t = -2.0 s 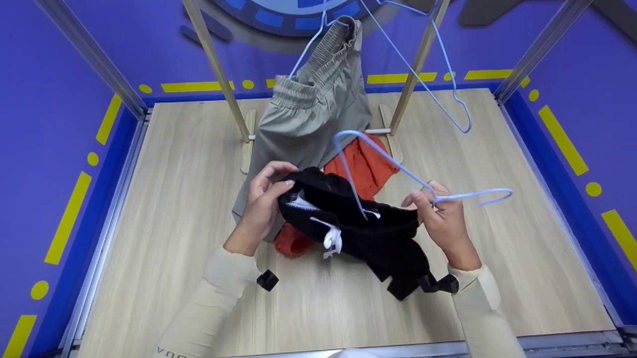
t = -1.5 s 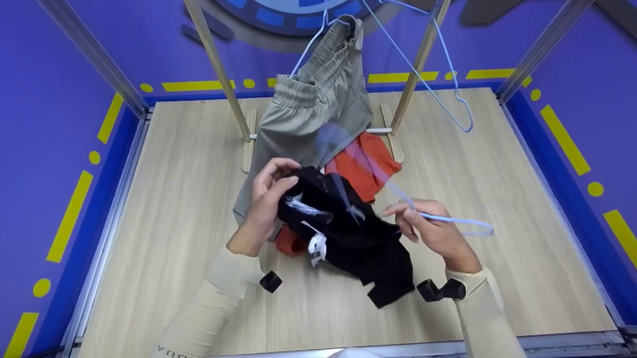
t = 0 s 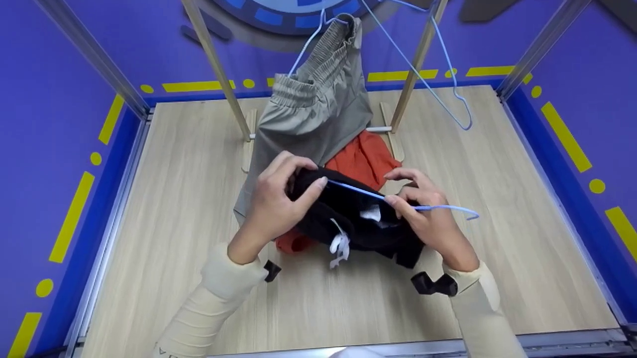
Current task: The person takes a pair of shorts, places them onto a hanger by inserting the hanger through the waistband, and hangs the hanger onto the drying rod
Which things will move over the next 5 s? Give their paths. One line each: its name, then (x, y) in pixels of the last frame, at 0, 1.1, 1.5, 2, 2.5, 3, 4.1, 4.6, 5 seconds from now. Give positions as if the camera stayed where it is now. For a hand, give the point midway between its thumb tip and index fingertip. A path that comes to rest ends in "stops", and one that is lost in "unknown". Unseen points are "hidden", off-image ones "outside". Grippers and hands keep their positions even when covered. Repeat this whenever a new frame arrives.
black shorts with white drawstring: (353, 223) (354, 233) (352, 227) (359, 226) (362, 220) (366, 213) (369, 221) (360, 228) (350, 226)
light blue wire hanger: (390, 201) (373, 193) (357, 181) (360, 187) (385, 183) (405, 156) (387, 169) (370, 183) (348, 170)
left hand: (324, 179) (339, 201) (323, 196) (325, 207) (296, 203) (286, 194) (301, 197) (291, 213) (280, 206)
right hand: (398, 211) (386, 206) (413, 194) (438, 185) (462, 178) (484, 167) (478, 168) (460, 175) (451, 176)

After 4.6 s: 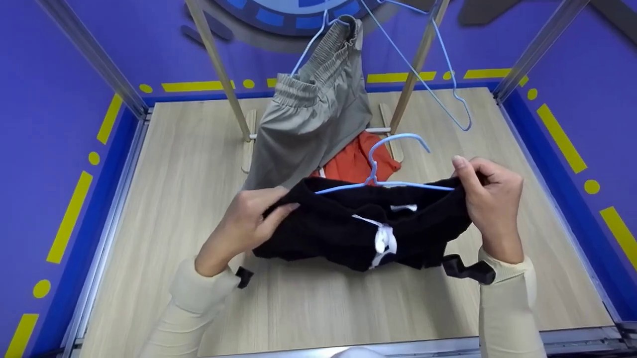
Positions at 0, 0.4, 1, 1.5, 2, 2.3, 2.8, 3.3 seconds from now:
black shorts with white drawstring: (362, 227) (353, 224) (359, 218) (352, 224) (361, 223) (359, 228) (350, 230) (255, 226)
light blue wire hanger: (372, 182) (351, 169) (341, 159) (351, 167) (371, 161) (358, 174) (345, 169) (241, 156)
left hand: (294, 212) (283, 204) (271, 202) (271, 207) (268, 204) (281, 216) (263, 213) (160, 223)
right hand: (461, 174) (452, 175) (461, 180) (443, 187) (461, 184) (450, 191) (444, 187) (458, 178)

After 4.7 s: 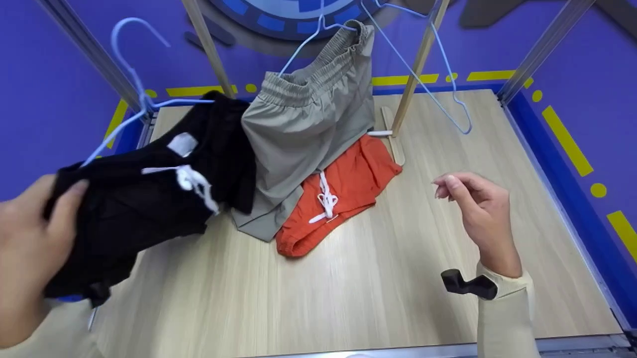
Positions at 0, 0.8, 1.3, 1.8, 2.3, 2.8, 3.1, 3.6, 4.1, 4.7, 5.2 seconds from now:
black shorts with white drawstring: (159, 195) (232, 126) (238, 122) (249, 136) (236, 133) stops
light blue wire hanger: (147, 107) (203, 7) (228, 15) (232, 34) stops
orange shorts with white drawstring: (336, 193) (336, 193) (336, 193) (336, 193) (336, 193) (336, 193) (336, 193) (342, 192) (353, 212) (344, 234) (349, 222)
left hand: (93, 186) (201, 100) (225, 77) (232, 126) (226, 162) (257, 231) (293, 236) (307, 236) (328, 219) (321, 213) (299, 202)
right hand: (445, 186) (445, 196) (448, 198) (438, 195) (435, 198) (430, 201) (428, 202) (423, 204) (376, 230) (378, 230) (417, 188)

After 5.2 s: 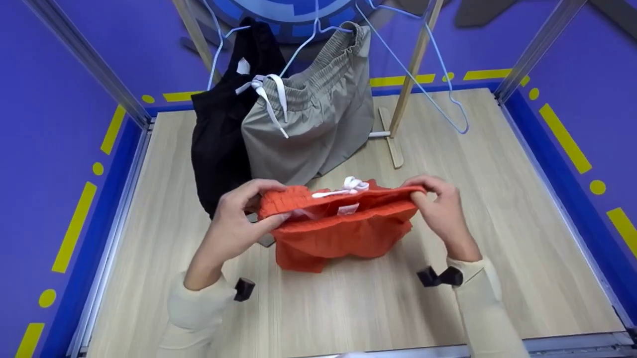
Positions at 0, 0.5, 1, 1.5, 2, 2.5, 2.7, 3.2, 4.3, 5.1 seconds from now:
orange shorts with white drawstring: (340, 225) (340, 195) (338, 212) (334, 223) (337, 236) (336, 236) (336, 236) (330, 237) (331, 231) (330, 226)
light blue wire hanger: (417, 53) (417, 53) (417, 53) (417, 53) (417, 53) (417, 53) (416, 52) (404, 53) (418, 46) (404, 172)
left hand: (289, 204) (257, 164) (261, 169) (279, 191) (300, 194) (298, 197) (298, 200) (297, 206) (293, 190) (281, 174)
right hand: (411, 193) (429, 148) (409, 169) (394, 191) (406, 164) (467, 103) (456, 109) (435, 122) (491, 131) (505, 217)

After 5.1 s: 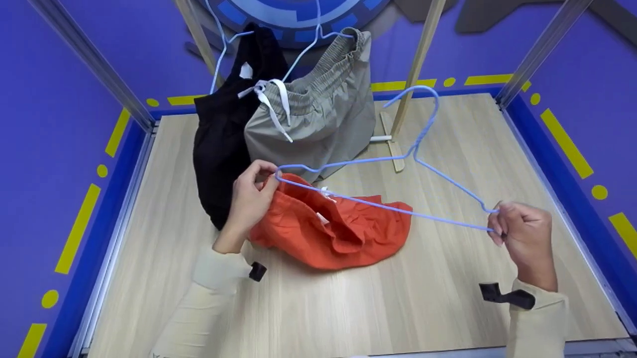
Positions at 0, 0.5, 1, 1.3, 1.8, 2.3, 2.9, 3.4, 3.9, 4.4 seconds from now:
light blue wire hanger: (406, 175) (387, 200) (352, 199) (334, 203) (323, 196) (313, 178) (304, 186) (308, 196) (316, 200) (330, 200)
left hand: (283, 177) (289, 178) (303, 187) (317, 195) (318, 197) (312, 181) (300, 190) (304, 205) (311, 207) (328, 207)
right hand: (508, 220) (489, 234) (449, 236) (436, 236) (422, 216) (372, 227) (424, 200) (438, 186) (412, 194) (379, 207)

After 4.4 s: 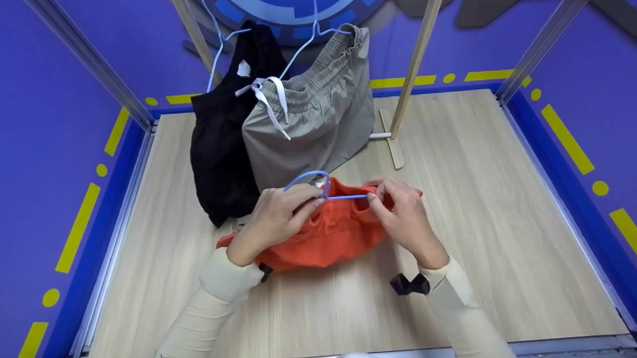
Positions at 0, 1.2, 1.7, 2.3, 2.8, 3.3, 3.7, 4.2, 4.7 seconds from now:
orange shorts with white drawstring: (326, 233) (346, 216) (342, 207) (353, 229) (344, 237) (336, 235) (340, 232) (341, 236) (336, 239)
light blue wire hanger: (328, 198) (396, 169) (420, 161) (361, 193) (339, 204) (323, 198) (321, 197) (337, 200) (331, 195)
left hand: (326, 204) (282, 202) (250, 196) (303, 201) (320, 219) (305, 212) (305, 214) (316, 214) (312, 209)
right hand: (377, 204) (439, 184) (459, 181) (416, 196) (396, 196) (423, 185) (443, 181) (383, 200) (402, 207)

